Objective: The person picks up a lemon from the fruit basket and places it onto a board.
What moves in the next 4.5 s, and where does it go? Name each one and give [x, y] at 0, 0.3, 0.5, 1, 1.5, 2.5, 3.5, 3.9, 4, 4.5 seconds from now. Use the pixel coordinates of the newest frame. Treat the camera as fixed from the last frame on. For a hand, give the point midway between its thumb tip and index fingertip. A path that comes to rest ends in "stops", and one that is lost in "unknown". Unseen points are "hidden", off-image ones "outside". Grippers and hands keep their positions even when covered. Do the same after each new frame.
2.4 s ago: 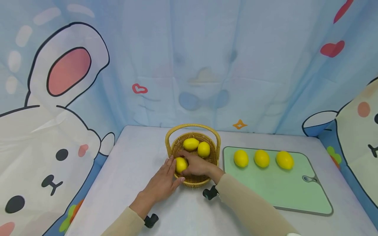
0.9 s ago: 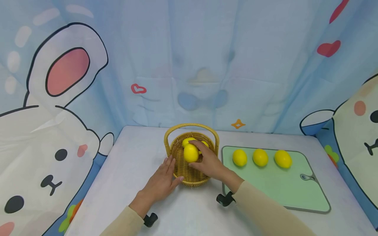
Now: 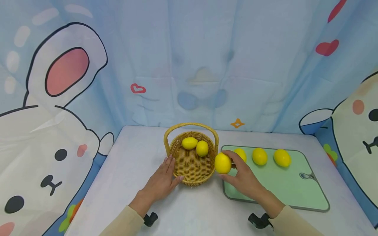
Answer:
yellow lemon: [223, 163] [232, 164] [239, 168] [244, 177] stops
right hand: [230, 162] [239, 163] [246, 166] [250, 174] [250, 174] [250, 173] [254, 171] [249, 161] [244, 160] [210, 157]

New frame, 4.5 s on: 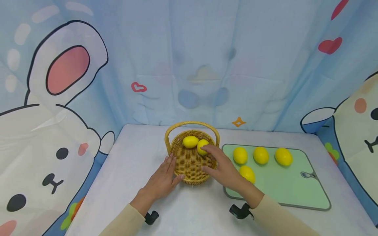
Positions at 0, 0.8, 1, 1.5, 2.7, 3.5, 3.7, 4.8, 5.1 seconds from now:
yellow lemon: [203, 147] [200, 146] [198, 147] [189, 156] [181, 165] [184, 153] [186, 152] [206, 153] [224, 152]
right hand: [211, 156] [202, 141] [203, 141] [197, 150] [188, 162] [193, 151] [194, 150] [215, 152] [232, 151]

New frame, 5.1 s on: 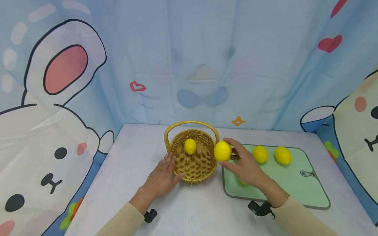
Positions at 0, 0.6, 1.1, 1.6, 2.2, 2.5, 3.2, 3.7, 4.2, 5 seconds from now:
yellow lemon: [223, 151] [259, 152] [269, 168] [267, 174] stops
right hand: [231, 150] [267, 150] [275, 164] [272, 170] [272, 169] [273, 169] [272, 169] [274, 169] [271, 169] [275, 168]

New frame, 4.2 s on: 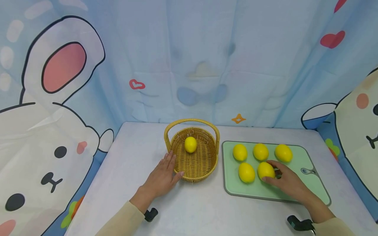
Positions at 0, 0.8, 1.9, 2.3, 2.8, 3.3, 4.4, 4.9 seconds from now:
right hand: [272, 167] [275, 166] [225, 154] [203, 147] [199, 139] [198, 140] [197, 142] [199, 145]

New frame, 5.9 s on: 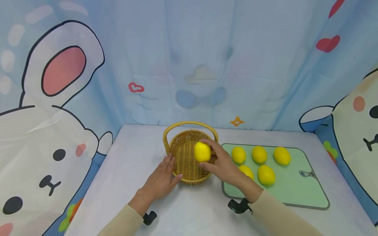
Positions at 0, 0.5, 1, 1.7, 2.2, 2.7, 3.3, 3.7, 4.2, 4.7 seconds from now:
yellow lemon: [203, 151] [223, 153] [262, 154] [289, 164] [289, 171] [288, 175] [288, 175] [284, 173] [281, 174] [287, 174]
right hand: [210, 151] [230, 153] [268, 152] [293, 160] [295, 166] [293, 170] [293, 170] [293, 170] [286, 170] [290, 170]

